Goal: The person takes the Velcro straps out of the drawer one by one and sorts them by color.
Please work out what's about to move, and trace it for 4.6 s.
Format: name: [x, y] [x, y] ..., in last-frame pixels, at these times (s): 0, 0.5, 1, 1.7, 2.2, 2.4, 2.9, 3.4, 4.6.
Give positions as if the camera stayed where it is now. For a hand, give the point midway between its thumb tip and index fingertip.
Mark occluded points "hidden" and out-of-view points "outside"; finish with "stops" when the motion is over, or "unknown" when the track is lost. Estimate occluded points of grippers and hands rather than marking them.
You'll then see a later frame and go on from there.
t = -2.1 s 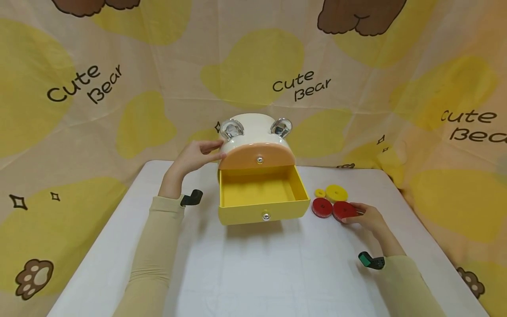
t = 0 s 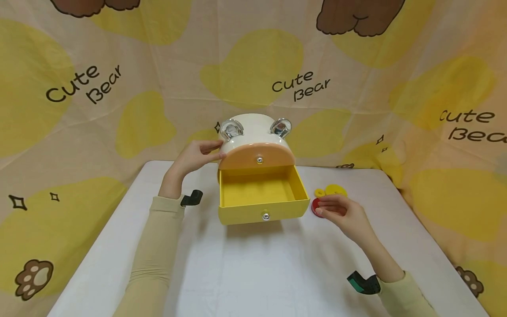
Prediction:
yellow drawer: [263, 196] [263, 196] [263, 196] [263, 197] [261, 192] [260, 189] [257, 184] [256, 181] [255, 177]
right hand: [316, 206] [290, 217] [271, 221] [263, 222] [261, 213] [261, 208] [257, 196] [256, 188] [256, 183]

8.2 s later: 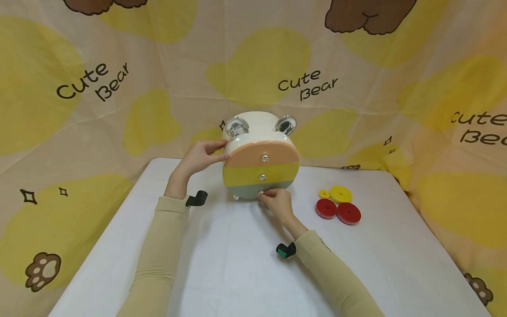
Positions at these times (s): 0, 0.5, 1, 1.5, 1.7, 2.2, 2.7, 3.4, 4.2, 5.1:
green drawer: [258, 191] [260, 194] [262, 197] [262, 200] [262, 202] [263, 204] [264, 206] stops
right hand: [256, 196] [257, 202] [259, 208] [260, 214] [260, 216] [261, 221] [262, 227] [263, 232] [264, 233] [278, 204]

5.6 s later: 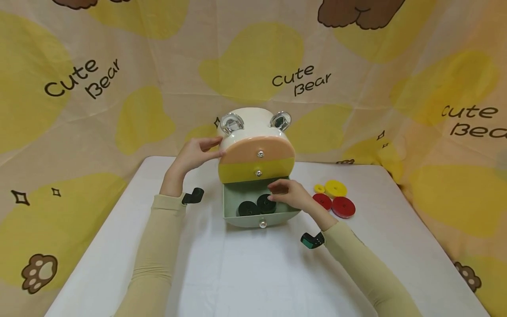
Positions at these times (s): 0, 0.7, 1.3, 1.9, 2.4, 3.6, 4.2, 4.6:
black Velcro strap roll: [266, 203] [266, 203] [265, 203] [270, 200] [274, 198] [303, 196] [316, 202] [319, 211]
right hand: [265, 192] [260, 201] [259, 204] [263, 199] [267, 196] [298, 195] [311, 201] [315, 210]

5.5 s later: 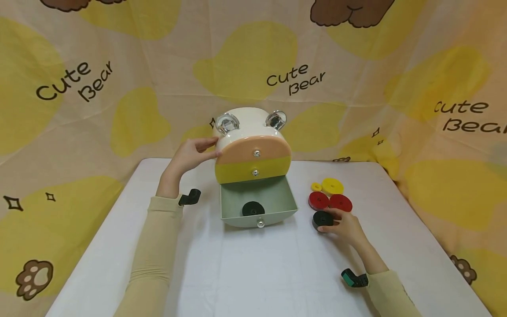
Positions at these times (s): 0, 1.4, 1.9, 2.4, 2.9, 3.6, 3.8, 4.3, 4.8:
right hand: [319, 219] [322, 216] [319, 210] [302, 198] [282, 193] [262, 198] [259, 202] [255, 208] [250, 209]

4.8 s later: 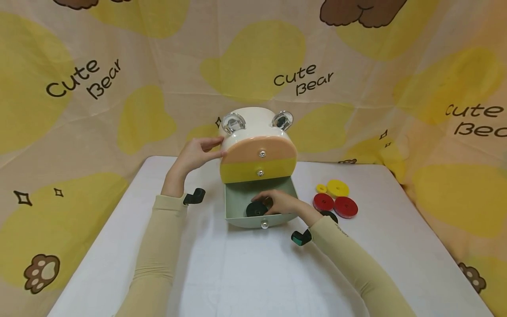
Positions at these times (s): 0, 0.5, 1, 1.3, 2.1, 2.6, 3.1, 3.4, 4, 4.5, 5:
black Velcro strap roll: [257, 209] [256, 206] [256, 206] [256, 206] [261, 201] [270, 197] [287, 194] [301, 195] [321, 201] [338, 208] [351, 218]
right hand: [254, 210] [253, 206] [255, 207] [254, 207] [258, 203] [267, 198] [285, 195] [299, 196] [319, 202] [337, 208] [349, 219]

